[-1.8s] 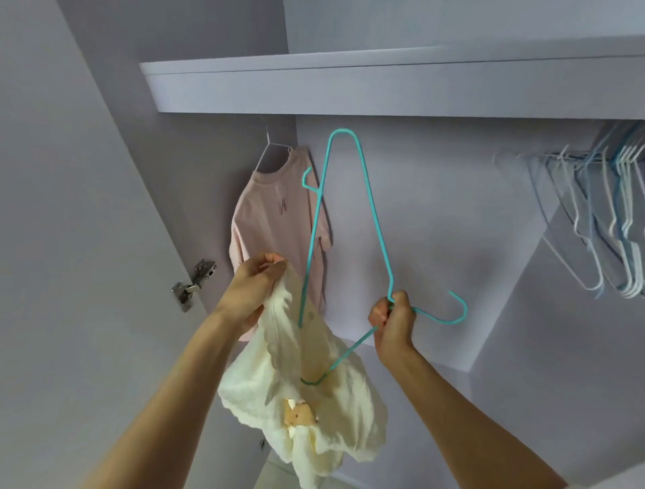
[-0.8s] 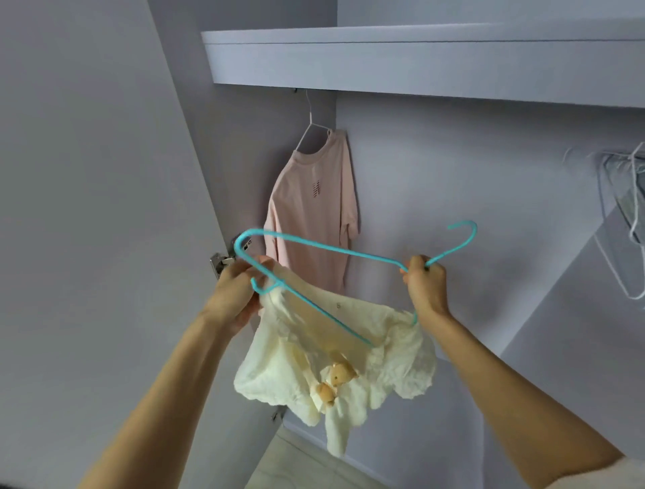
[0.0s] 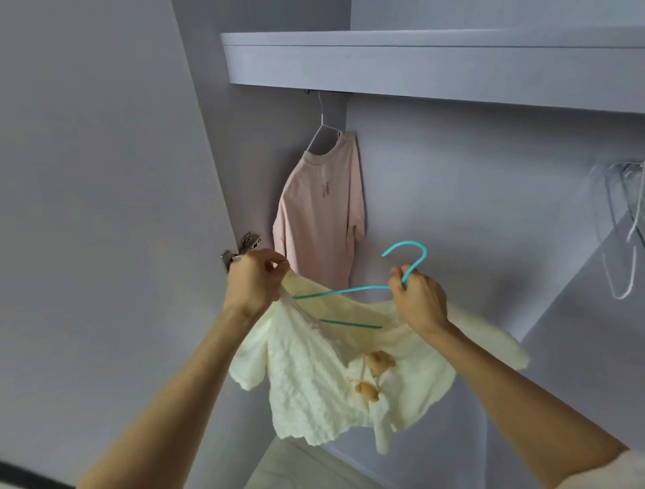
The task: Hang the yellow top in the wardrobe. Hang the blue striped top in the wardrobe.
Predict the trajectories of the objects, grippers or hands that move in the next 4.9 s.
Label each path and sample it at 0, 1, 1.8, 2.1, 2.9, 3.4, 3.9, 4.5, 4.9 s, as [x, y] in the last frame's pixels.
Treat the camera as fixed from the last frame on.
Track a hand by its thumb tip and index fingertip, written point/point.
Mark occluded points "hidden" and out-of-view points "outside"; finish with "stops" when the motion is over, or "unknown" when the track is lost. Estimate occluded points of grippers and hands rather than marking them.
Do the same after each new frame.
pale yellow top: [348, 368] [353, 364] [402, 302] [365, 270] [343, 256] [352, 246] stops
teal hanger: [378, 300] [374, 282] [389, 193] [369, 166] [365, 152] stops
left hand: [279, 263]/[289, 269] [298, 269]/[303, 267] [302, 198]/[294, 170] [292, 199]/[298, 169] [297, 211]/[293, 182] [132, 420]/[125, 396] unknown
right hand: [394, 270]/[397, 287] [452, 315]/[451, 313] [411, 239]/[418, 231] [376, 210]/[386, 204] [338, 228]/[346, 201] [223, 395]/[215, 385] outside unknown

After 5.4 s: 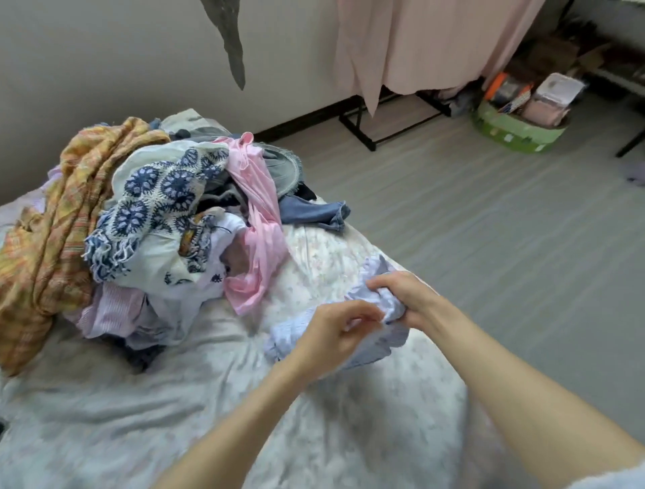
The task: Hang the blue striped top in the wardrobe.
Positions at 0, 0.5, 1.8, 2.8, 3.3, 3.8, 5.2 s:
blue striped top: [348, 323] outside hidden hidden hidden hidden hidden
left hand: [376, 323]/[382, 320] outside unknown

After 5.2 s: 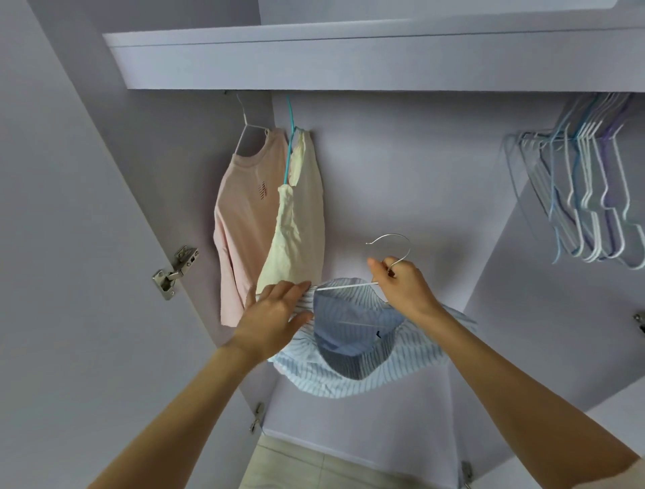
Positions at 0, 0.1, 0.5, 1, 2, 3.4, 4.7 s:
blue striped top: [358, 343] [347, 341] [329, 347] [371, 329] [359, 331] [384, 334] [377, 338]
white wire hanger: [371, 297] [370, 293] [343, 277] [387, 273] [385, 272] [431, 291] [374, 284]
left hand: [309, 310]/[307, 278] [305, 292]/[306, 278] [274, 277]/[274, 279] [325, 281]/[321, 265] [315, 264]/[301, 244] [318, 276]/[322, 256] [324, 262]/[329, 261]
right hand: [371, 257]/[386, 281] [366, 261]/[381, 281] [428, 297]/[425, 300] [480, 303]/[473, 306] [431, 279]/[425, 290] [438, 260]/[437, 278] [475, 308]/[475, 326]

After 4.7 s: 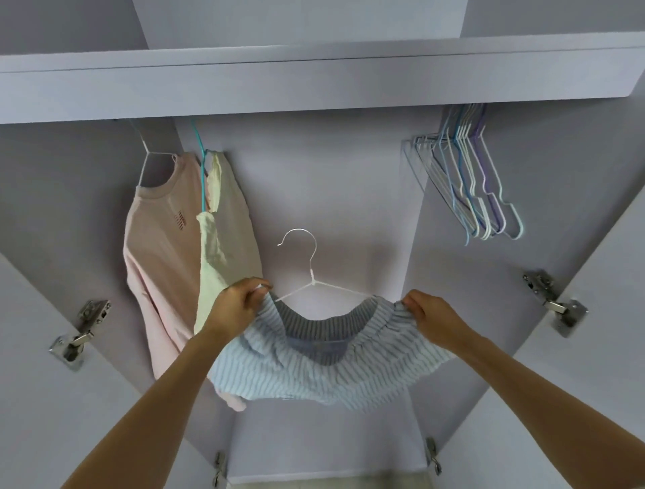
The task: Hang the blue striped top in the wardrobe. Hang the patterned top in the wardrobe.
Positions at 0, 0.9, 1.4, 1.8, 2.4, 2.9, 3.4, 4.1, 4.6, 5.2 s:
pale yellow top: [227, 252] [226, 275] [179, 283] [148, 288] outside stops
teal hanger: [204, 171] [209, 176] [200, 171] [190, 175] [182, 185] stops
blue striped top: [328, 353] [355, 311] [264, 262] [242, 255] [242, 211] stops
white wire hanger: [314, 300] [313, 238] [245, 183] [224, 176] [213, 160] stops
left hand: [260, 287]/[266, 284] [233, 237]/[228, 226] [189, 237]/[180, 203] [172, 244]/[167, 207] [177, 305]/[160, 274] unknown
right hand: [407, 300]/[410, 316] [378, 269]/[378, 274] [291, 219]/[299, 219] [259, 212]/[268, 199] [234, 293]/[227, 276] outside unknown

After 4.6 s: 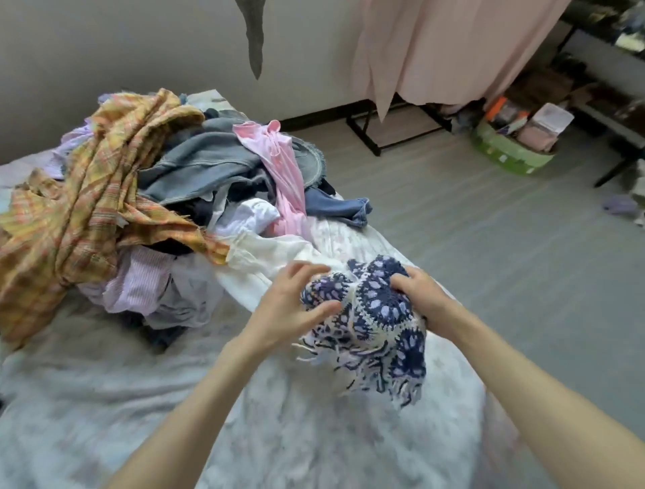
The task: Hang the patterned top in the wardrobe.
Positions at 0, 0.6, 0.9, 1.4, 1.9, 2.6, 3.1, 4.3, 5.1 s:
left hand: [347, 305]/[335, 264] outside unknown

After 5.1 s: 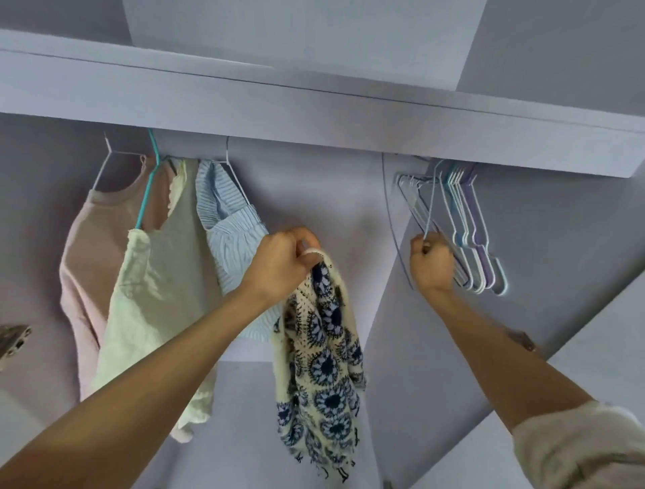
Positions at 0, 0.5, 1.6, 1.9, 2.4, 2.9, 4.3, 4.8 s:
blue and cream patterned top: [321, 358] [277, 437] [273, 439] [278, 451] [276, 479] [259, 444] [251, 416] [252, 408]
light blue hanger: [413, 217] [387, 383] [344, 347] [338, 356] [311, 377] [309, 379] [263, 411] [255, 326]
left hand: [315, 251]/[319, 252] [320, 330]/[320, 330] [192, 389]/[198, 377] [201, 391]/[186, 399] [240, 380]/[238, 381] [209, 353]/[219, 340] [132, 380]/[167, 351] [137, 363]/[152, 345]
right hand: [423, 237]/[417, 248] [374, 351]/[376, 360] [384, 355]/[369, 368] [397, 335]/[386, 374] [312, 350]/[338, 377] [334, 387]/[321, 401] [329, 343]/[319, 335] [375, 322]/[368, 310]

